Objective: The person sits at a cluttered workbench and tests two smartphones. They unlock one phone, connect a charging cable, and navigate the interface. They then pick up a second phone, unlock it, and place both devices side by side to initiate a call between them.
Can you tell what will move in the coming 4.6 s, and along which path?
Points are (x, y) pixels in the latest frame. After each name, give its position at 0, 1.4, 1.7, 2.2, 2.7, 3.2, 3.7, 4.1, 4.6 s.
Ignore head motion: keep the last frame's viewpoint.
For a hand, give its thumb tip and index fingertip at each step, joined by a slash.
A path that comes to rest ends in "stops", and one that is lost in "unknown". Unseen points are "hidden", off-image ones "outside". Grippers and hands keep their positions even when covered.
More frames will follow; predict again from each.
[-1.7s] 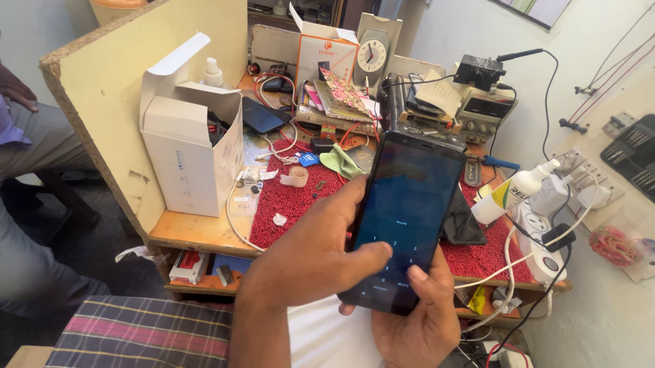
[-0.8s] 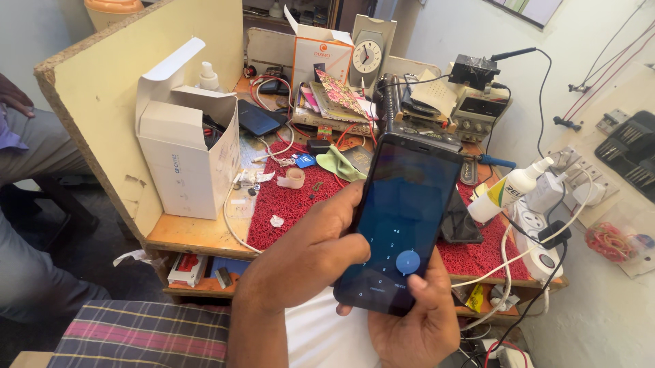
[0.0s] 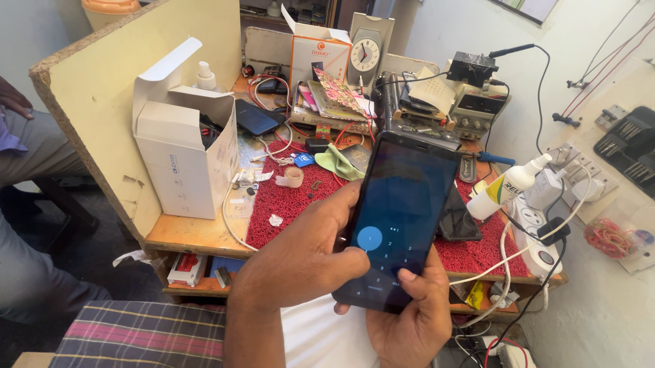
smartphone with lit blue screen: (397, 223) (391, 225) (390, 224) (383, 225) (278, 183) (275, 193) (278, 186) (273, 192) (268, 208)
black smartphone with dark screen: (458, 218) (458, 218) (458, 218) (458, 218) (458, 218) (458, 218) (406, 171) (429, 176) (414, 164)
left hand: (363, 264)/(397, 203) (350, 167)/(396, 178) (347, 154)/(416, 184) (339, 154)/(411, 184) (211, 133)/(281, 132) (239, 160)/(281, 165) (242, 157)/(286, 154) (233, 169)/(280, 165) (235, 187)/(283, 192)
right hand: (412, 276)/(392, 225) (440, 268)/(391, 227) (446, 266)/(400, 219) (429, 264)/(393, 214) (479, 228)/(482, 231) (414, 159)/(415, 153) (405, 219)/(440, 184) (434, 217)/(464, 183) (415, 203)/(444, 167)

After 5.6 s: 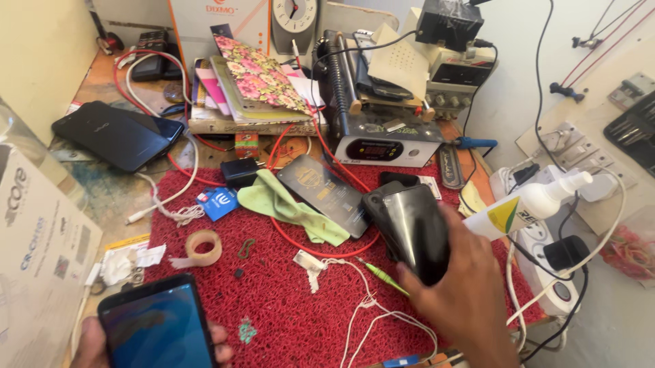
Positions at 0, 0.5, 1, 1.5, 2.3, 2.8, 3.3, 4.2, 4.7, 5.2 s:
smartphone with lit blue screen: (157, 329) (135, 313) (137, 320) (139, 327) (147, 347) (151, 344) (154, 343) (143, 362) outside outside
black smartphone with dark screen: (418, 233) (296, 279) (316, 293) (316, 293) (316, 293) (316, 293) (316, 293) (392, 208) (420, 196) (418, 200)
phone in dark olive case: (387, 217) (387, 217) (415, 226) (452, 211) (437, 217) (410, 203) (401, 196) (392, 208) (386, 216) (386, 216)
black HD+ screen protector pack: hidden hidden hidden (412, 246) (429, 233) hidden hidden hidden hidden hidden
left hand: (82, 315)/(186, 294) (80, 304)/(177, 283) unknown
right hand: (394, 272)/(440, 201) (294, 334)/(318, 248) (396, 260)/(435, 202) (435, 236)/(478, 190) (433, 237)/(458, 188) (390, 216)/(437, 175) (377, 215)/(423, 167) (370, 237)/(407, 179) (402, 203)/(429, 171) (335, 239)/(348, 202)

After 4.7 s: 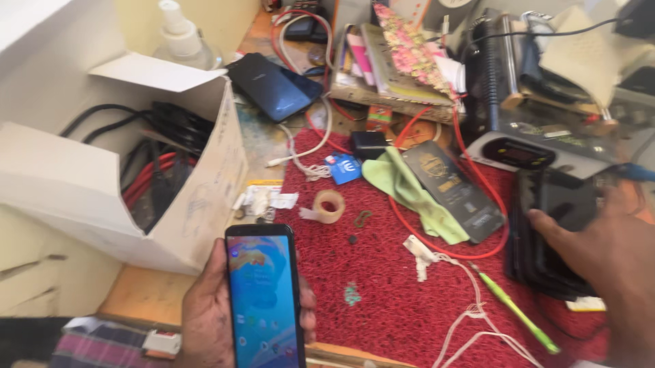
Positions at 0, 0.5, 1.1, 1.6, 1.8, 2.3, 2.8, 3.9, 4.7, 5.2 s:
smartphone with lit blue screen: (264, 301) (208, 327) (233, 308) (251, 291) (252, 284) (253, 274) (259, 282) (260, 293) (242, 260) (258, 269)
black smartphone with dark screen: (568, 220) (572, 224) (577, 230) stops
light green cloth: (411, 194) (411, 194) (435, 185) (395, 252) (395, 252) (395, 252) (395, 252) outside (410, 250) (400, 252)
black screen protector with gold crest: (454, 189) (454, 189) (454, 189) (454, 189) (445, 176) (457, 176) (485, 148) (457, 190) stops
left hand: (215, 243)/(290, 255) (140, 278)/(247, 282) (167, 269)/(261, 280) (189, 259)/(277, 256) (192, 252)/(279, 252) (198, 245)/(284, 250) (201, 245)/(282, 247) (203, 243)/(283, 248) (207, 231)/(270, 245) (203, 234)/(280, 238)
right hand: (542, 222)/(593, 193) (454, 237)/(478, 202) (461, 222)/(469, 209) (440, 227)/(456, 189) (440, 214)/(469, 160) (454, 203)/(499, 156) (496, 182)/(520, 148) outside (402, 283)/(410, 266) (394, 287)/(399, 267)

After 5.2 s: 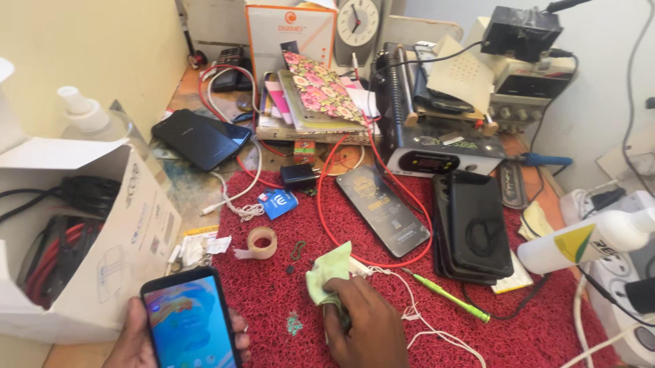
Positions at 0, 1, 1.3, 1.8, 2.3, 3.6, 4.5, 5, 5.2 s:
smartphone with lit blue screen: (190, 322) (188, 321) (185, 332) (183, 346) (179, 340) (182, 357) (188, 353) (194, 345) (195, 344)
light green cloth: (330, 274) (329, 276) (356, 288) (325, 284) (309, 296) stops
small SIM tray with card: (264, 197) (264, 197) (264, 197) (264, 197) (255, 192) (297, 249) (307, 257) hidden hidden
left hand: (127, 300)/(210, 286) (122, 303)/(207, 282) (113, 306)/(204, 289) (111, 306)/(197, 290) (106, 307)/(197, 297) (111, 308)/(202, 303) (120, 305)/(208, 300) (128, 302)/(216, 296) (129, 301)/(216, 296)
right hand: (330, 308)/(330, 288) (330, 304)/(337, 288) (357, 298)/(369, 305) (327, 271)/(333, 243) (247, 201)/(230, 190) (294, 257)/(290, 248) (301, 270)/(299, 258) (315, 268)/(315, 255) (313, 269)/(314, 257)

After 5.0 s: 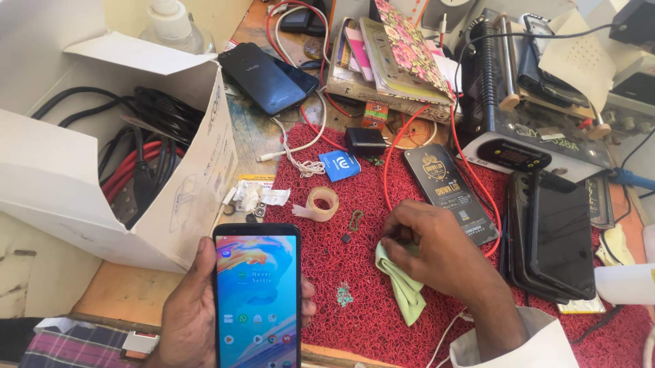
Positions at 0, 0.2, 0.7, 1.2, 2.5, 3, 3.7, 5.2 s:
smartphone with lit blue screen: (257, 298) (258, 298) (313, 294) (339, 290) (364, 301) (364, 301) (364, 301) (397, 294)
light green cloth: (401, 282) (401, 282) (401, 282) (516, 272) stops
small SIM tray with card: hidden hidden hidden (519, 278) (400, 305) (398, 301) (399, 301) (432, 272)
left hand: (200, 238)/(287, 254) (202, 238)/(287, 254) (291, 226)/(341, 248) (347, 217)/(361, 228) (393, 318)/(391, 312) (389, 308)/(387, 307) (396, 311)/(389, 312) (402, 316)/(383, 225)
right hand: (386, 248)/(389, 236) (384, 249)/(386, 237) (411, 233)/(410, 223) (515, 287)/(521, 273) (408, 319)/(403, 302) (413, 317)/(407, 296) (405, 315)/(401, 297) (439, 289)/(435, 280)

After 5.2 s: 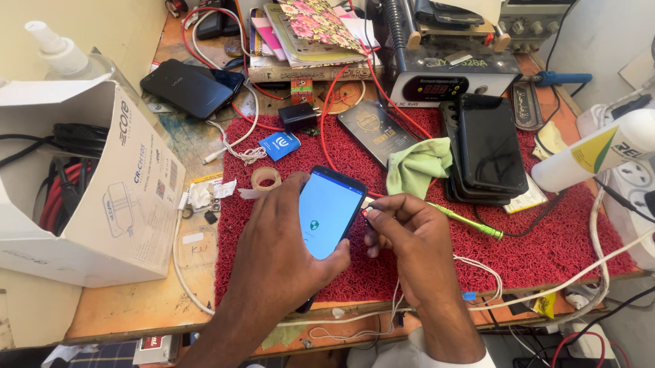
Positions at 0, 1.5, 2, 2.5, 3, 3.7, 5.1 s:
smartphone with lit blue screen: (323, 227) (325, 216) (328, 217) (331, 225) (342, 228) (417, 196) (389, 206)
small SIM tray with card: (367, 204) (369, 210) (379, 213) hidden hidden hidden hidden
left hand: (342, 247)/(300, 174) (343, 246)/(306, 168) (347, 250)/(306, 170) (353, 259)/(304, 166) (341, 255)/(287, 149) (400, 278)/(402, 239) (366, 278)/(386, 231)
right hand: (372, 215)/(368, 209) (380, 220)/(378, 204) (394, 215)/(389, 206) (392, 223)/(365, 161) (414, 199)/(396, 143) (514, 133)/(438, 81) (458, 147)/(417, 91)

